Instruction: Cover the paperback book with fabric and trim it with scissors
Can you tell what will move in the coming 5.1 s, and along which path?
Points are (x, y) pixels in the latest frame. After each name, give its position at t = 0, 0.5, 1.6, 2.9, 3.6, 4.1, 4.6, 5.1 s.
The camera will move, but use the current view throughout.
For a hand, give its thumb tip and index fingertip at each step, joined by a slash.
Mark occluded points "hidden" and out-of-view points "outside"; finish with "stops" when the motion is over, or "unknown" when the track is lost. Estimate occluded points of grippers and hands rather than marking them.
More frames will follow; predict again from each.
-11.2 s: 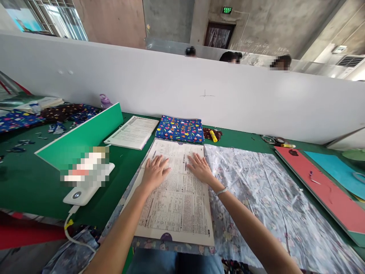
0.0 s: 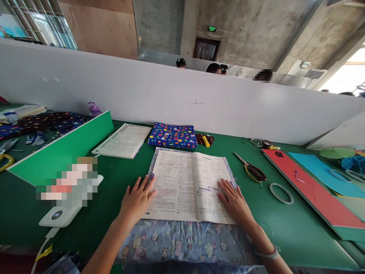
left hand: (154, 191)/(154, 178) (174, 198)/(175, 182) (158, 184)/(154, 176) (196, 175)/(196, 165) (206, 180)/(204, 170) stops
right hand: (219, 194)/(218, 183) (198, 196)/(195, 182) (240, 216)/(239, 208) (220, 165)/(215, 161) (206, 154)/(208, 154) (206, 152)/(208, 153) (196, 158)/(192, 154) (191, 154)/(187, 150)

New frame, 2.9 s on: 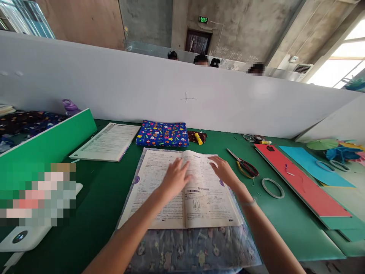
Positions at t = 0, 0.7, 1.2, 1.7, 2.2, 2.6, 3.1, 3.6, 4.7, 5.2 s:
left hand: (187, 176)/(187, 165) (198, 180)/(196, 169) (198, 180)/(196, 169) (197, 179)/(197, 168) (196, 178)/(196, 169) (195, 178)/(196, 168) (195, 176)/(195, 166) (195, 177)/(196, 168) (191, 180)/(190, 169) (161, 203)/(166, 194)
right hand: (212, 163)/(207, 160) (198, 152)/(200, 152) (198, 150)/(200, 151) (187, 157)/(184, 153) (182, 153)/(178, 149) (176, 157)/(177, 153) (169, 157)/(171, 153) (201, 153)/(200, 149) (187, 154)/(186, 147) (178, 161)/(178, 154)

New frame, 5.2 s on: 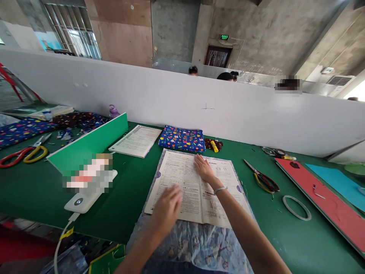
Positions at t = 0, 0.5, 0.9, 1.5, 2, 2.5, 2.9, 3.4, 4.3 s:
left hand: (180, 196)/(184, 190) (159, 181)/(160, 175) (159, 181)/(159, 174) (157, 165)/(161, 162) (161, 155)/(166, 147) (161, 156)/(165, 149) (161, 157)/(165, 151) (161, 157)/(166, 151) (149, 222)/(154, 203)
right hand: (195, 163)/(195, 157) (175, 155)/(177, 151) (173, 150)/(177, 150) (172, 152)/(176, 152) (172, 149)/(175, 151) (172, 152)/(174, 153) (167, 158)/(169, 151) (168, 164)/(169, 156) (233, 234)/(233, 215)

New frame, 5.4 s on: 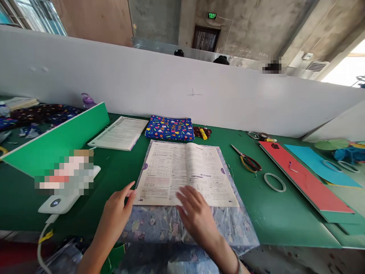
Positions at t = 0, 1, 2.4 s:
left hand: (136, 192)/(134, 183) (126, 201)/(128, 190) (144, 185)/(148, 187)
right hand: (181, 205)/(177, 193) (141, 206)/(141, 196) (148, 189)/(149, 181)

